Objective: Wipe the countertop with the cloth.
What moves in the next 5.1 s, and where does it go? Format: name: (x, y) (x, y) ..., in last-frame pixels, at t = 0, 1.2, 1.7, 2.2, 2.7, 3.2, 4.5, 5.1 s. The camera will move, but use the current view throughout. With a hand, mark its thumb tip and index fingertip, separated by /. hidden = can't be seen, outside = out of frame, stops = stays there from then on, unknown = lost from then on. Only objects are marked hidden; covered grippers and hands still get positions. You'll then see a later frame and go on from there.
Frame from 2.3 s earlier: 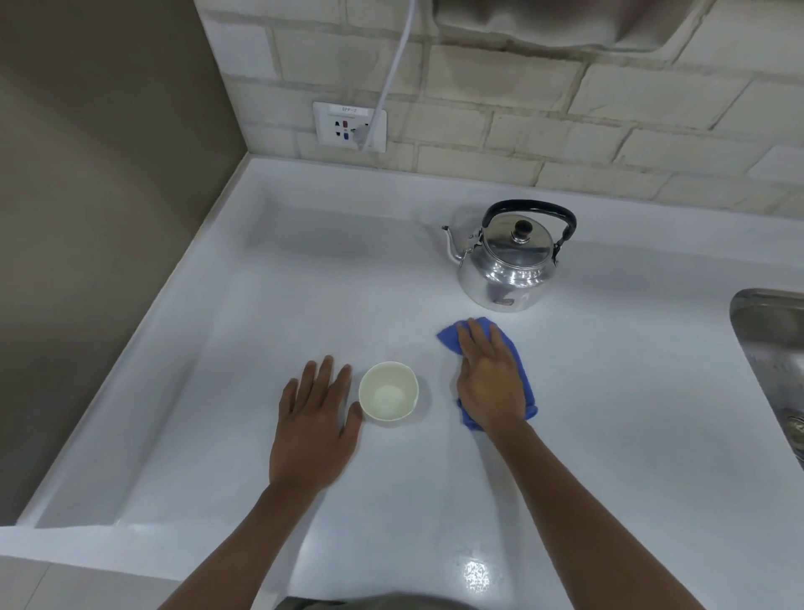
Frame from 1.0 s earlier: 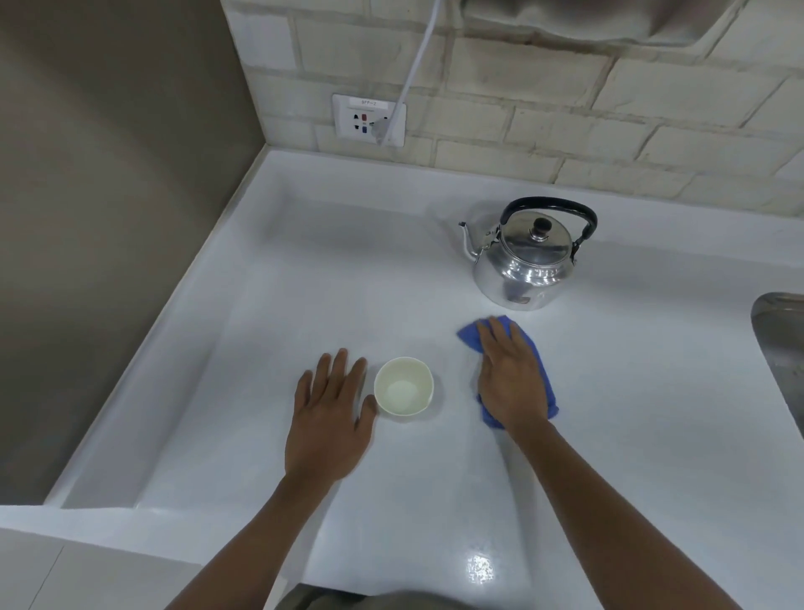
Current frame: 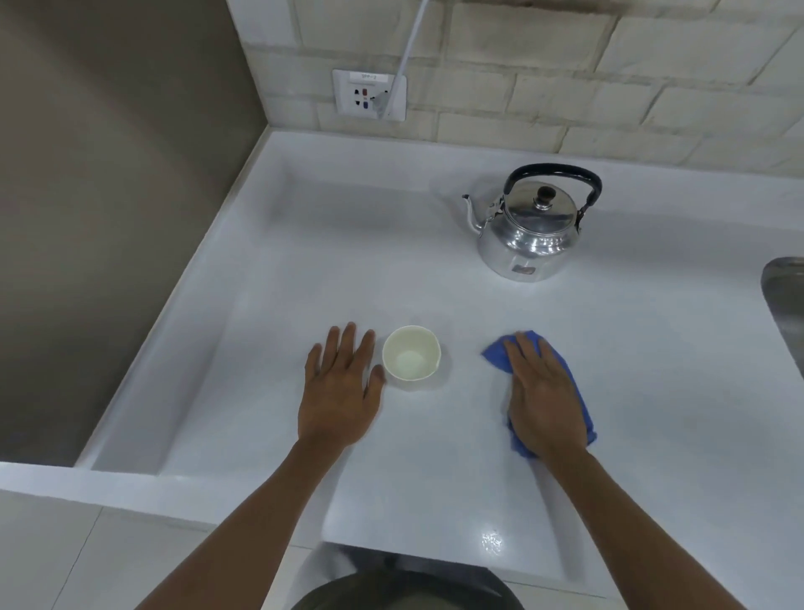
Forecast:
blue cloth: (543, 390) (509, 450) (459, 465) (447, 464) (423, 470) (407, 472) (364, 482) (334, 485)
left hand: (374, 371)/(366, 334) (337, 452)/(334, 406) (338, 450)/(334, 403) (338, 448)/(335, 403) (337, 449)/(335, 404) (331, 445)/(335, 405) (401, 504)/(410, 453) (369, 495)/(388, 448)
right hand: (526, 385)/(515, 347) (483, 448)/(495, 405) (430, 463)/(440, 411) (418, 467)/(422, 409) (398, 475)/(397, 413) (383, 484)/(382, 416) (470, 439)/(484, 404) (472, 439)/(484, 404)

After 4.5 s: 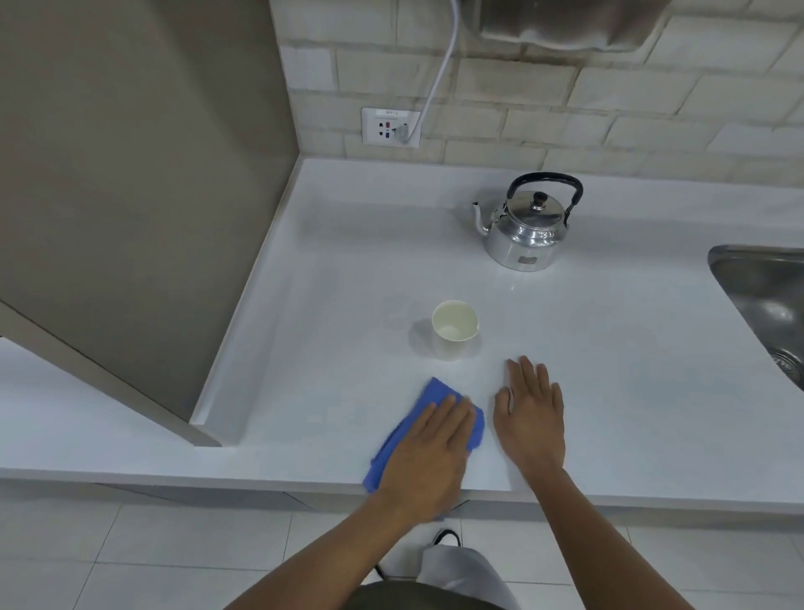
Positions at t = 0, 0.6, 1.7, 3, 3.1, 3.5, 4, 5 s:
blue cloth: (423, 439) (399, 442) (351, 420) (375, 372) (369, 386) (371, 367) (370, 350) (363, 343)
left hand: (458, 454)/(461, 410) (430, 447)/(441, 406) (381, 416)/(378, 378) (411, 368)/(396, 335) (402, 379)/(392, 343) (404, 360)/(389, 330) (403, 342)/(389, 313) (394, 337)/(398, 313)
right hand: (510, 392)/(515, 367) (511, 392)/(515, 366) (503, 366)/(496, 346) (491, 328)/(485, 314) stops

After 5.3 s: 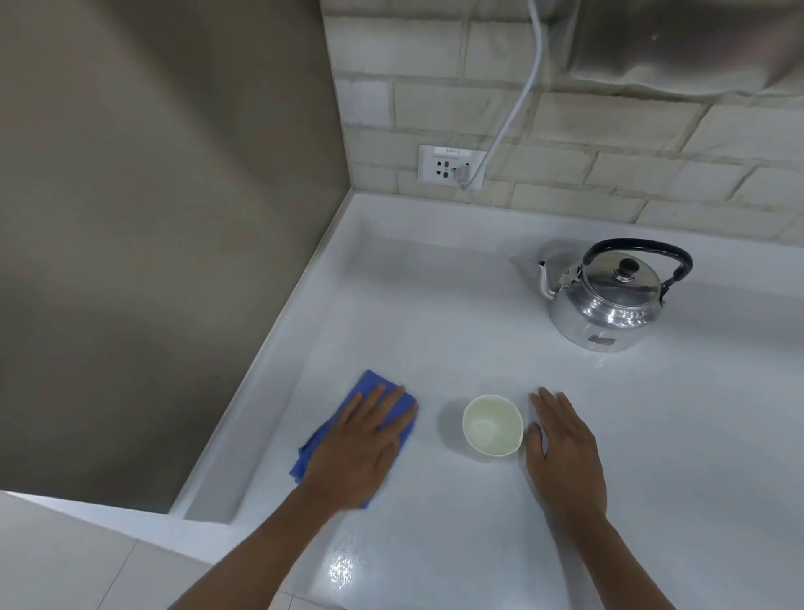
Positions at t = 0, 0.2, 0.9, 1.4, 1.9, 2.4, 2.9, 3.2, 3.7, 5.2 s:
blue cloth: (356, 438) (376, 386) (406, 393) (406, 385) (419, 373) (429, 346) (413, 337) (401, 350) (464, 357) (495, 346)
left hand: (388, 438)/(406, 405) (408, 384)/(407, 358) (440, 400)/(444, 366) (437, 396)/(445, 361) (448, 385)/(457, 352) (459, 353)/(461, 324) (447, 337)/(445, 313) (430, 370)/(446, 339) (486, 381)/(510, 355) (515, 350)/(536, 332)
right hand: (538, 430)/(536, 396) (536, 431)/(535, 399) (554, 393)/(556, 368) (569, 393)/(575, 370) stops

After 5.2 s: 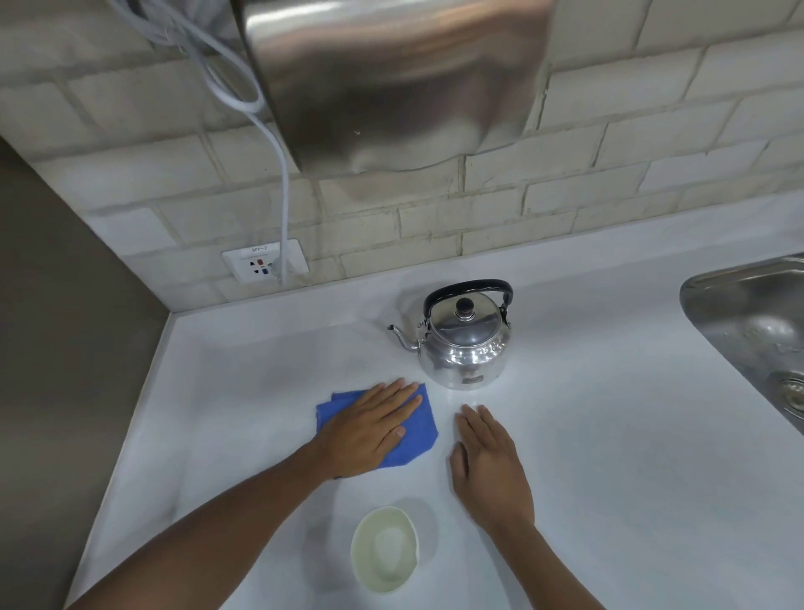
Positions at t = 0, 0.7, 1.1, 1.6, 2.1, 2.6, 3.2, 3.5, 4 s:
blue cloth: (379, 428) (390, 436) (388, 404) (399, 404) (418, 419) (418, 425) (407, 422) (424, 453) (447, 473)
left hand: (399, 424)/(414, 394) (313, 484)/(312, 446) (323, 514)/(308, 472) stops
right hand: (463, 447)/(463, 417) (380, 456)/(359, 437) (366, 416)/(357, 393) (377, 417)/(370, 392) (395, 430)/(387, 402) (399, 437)/(386, 412) (386, 433)/(380, 408) (409, 467)/(388, 439) (432, 497)/(411, 460)

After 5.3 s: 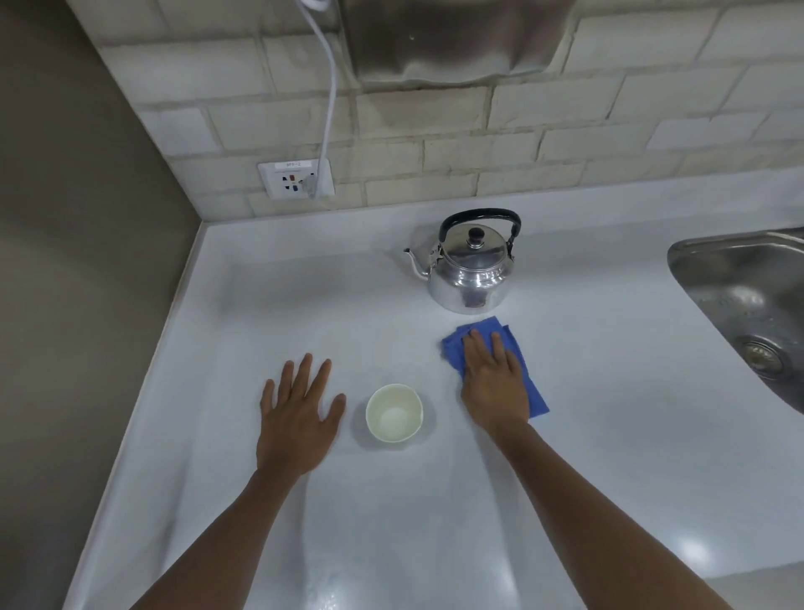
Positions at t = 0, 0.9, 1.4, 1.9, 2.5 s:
blue cloth: (494, 369) (482, 413) (538, 442) (557, 453) (555, 454)
left hand: (337, 396)/(323, 363) (336, 397)/(322, 363) (332, 402)/(321, 368) (330, 404)/(320, 370) (332, 425)/(324, 386)
right hand: (474, 374)/(470, 344) (461, 424)/(455, 387) (518, 447)/(515, 402) (531, 453)/(532, 418) (532, 455)/(535, 415)

